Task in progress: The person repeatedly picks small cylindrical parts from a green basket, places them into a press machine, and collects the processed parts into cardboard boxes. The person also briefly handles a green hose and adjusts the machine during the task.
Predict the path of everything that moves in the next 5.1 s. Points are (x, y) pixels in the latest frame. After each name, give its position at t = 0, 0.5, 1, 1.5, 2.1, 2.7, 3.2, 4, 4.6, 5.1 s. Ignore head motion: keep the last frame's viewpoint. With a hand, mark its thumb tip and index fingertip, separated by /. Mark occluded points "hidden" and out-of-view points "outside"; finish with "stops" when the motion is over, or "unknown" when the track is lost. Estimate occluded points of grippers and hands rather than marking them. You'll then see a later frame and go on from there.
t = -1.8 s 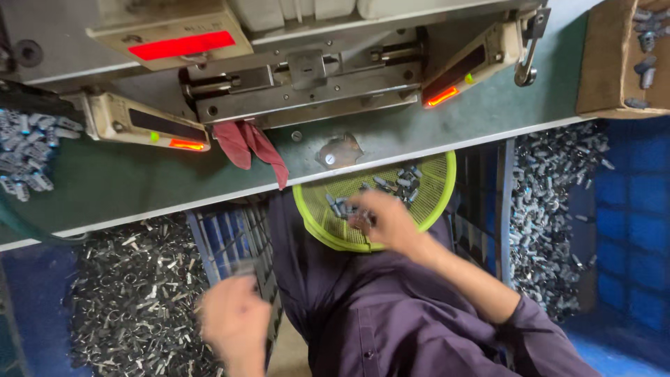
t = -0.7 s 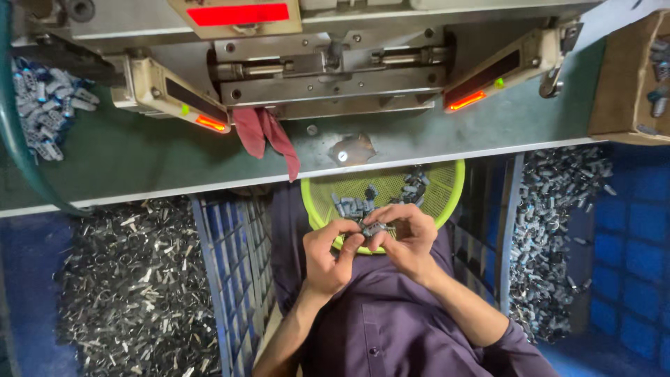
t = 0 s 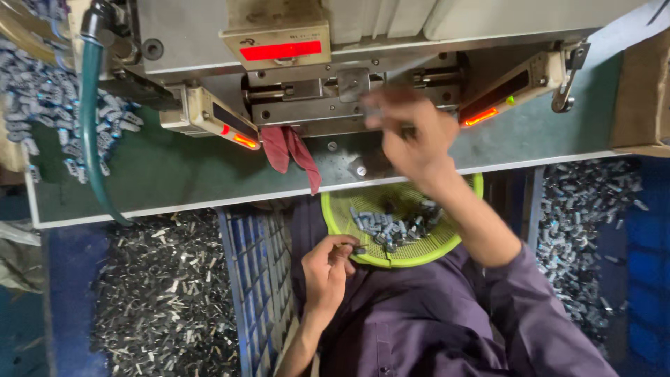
small grey cylindrical part: (371, 109) (354, 82) hidden hidden hidden hidden hidden hidden hidden hidden
small grey cylindrical part: (358, 250) (351, 247) (350, 246) (361, 243) (413, 157) (377, 83) (373, 74) (355, 77) stops
left hand: (346, 244)/(352, 244) (324, 252)/(334, 256) (354, 246)/(351, 239) (342, 260)/(342, 262) (297, 236)/(295, 232) (285, 188)/(276, 167) (281, 182)/(273, 164) (284, 188)/(275, 170) (278, 188)/(274, 176) (283, 191)/(275, 175)
right hand: (388, 116)/(390, 113) (383, 132)/(366, 122) (365, 246)/(356, 233) (360, 242)/(365, 226) (406, 153)/(422, 150) (380, 81)/(384, 77) (381, 80)/(374, 68) (372, 196)/(361, 191) (395, 232)/(395, 222) (395, 231)/(395, 223)

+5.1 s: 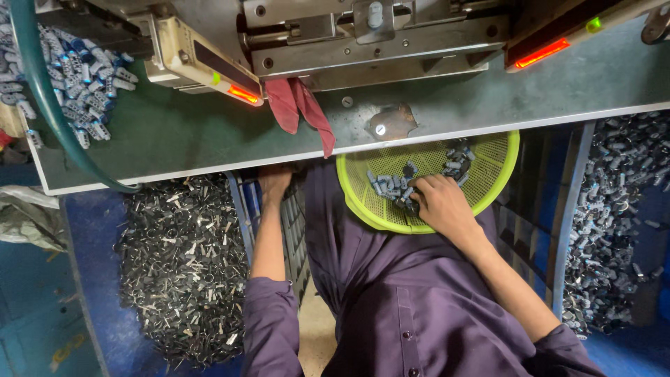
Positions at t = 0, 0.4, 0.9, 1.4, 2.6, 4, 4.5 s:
left hand: (295, 153)/(287, 136) (296, 153)/(287, 137) (294, 152)/(285, 139) (296, 157)/(288, 144) (300, 152)/(289, 130) (301, 164)/(285, 139) (294, 169)/(283, 146)

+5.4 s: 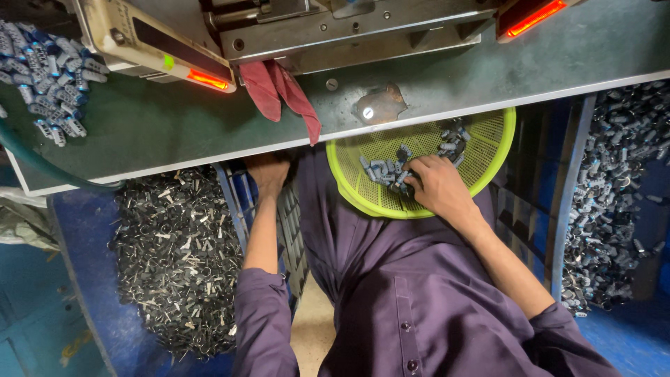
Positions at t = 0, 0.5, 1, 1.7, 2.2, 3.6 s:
small grey cylindrical part: hidden hidden hidden (408, 182) (386, 193) outside
small grey cylindrical part: hidden hidden hidden hidden (367, 191) (355, 199)
left hand: (289, 147)/(271, 128) (285, 141)/(271, 124) (285, 141)/(271, 124) (287, 139)/(271, 121) (353, 204)/(352, 197) (356, 211)/(349, 207)
right hand: (408, 181)/(407, 168) (408, 180)/(408, 168) (407, 181)/(408, 168) (411, 183)/(409, 176) (404, 196)/(395, 193) outside

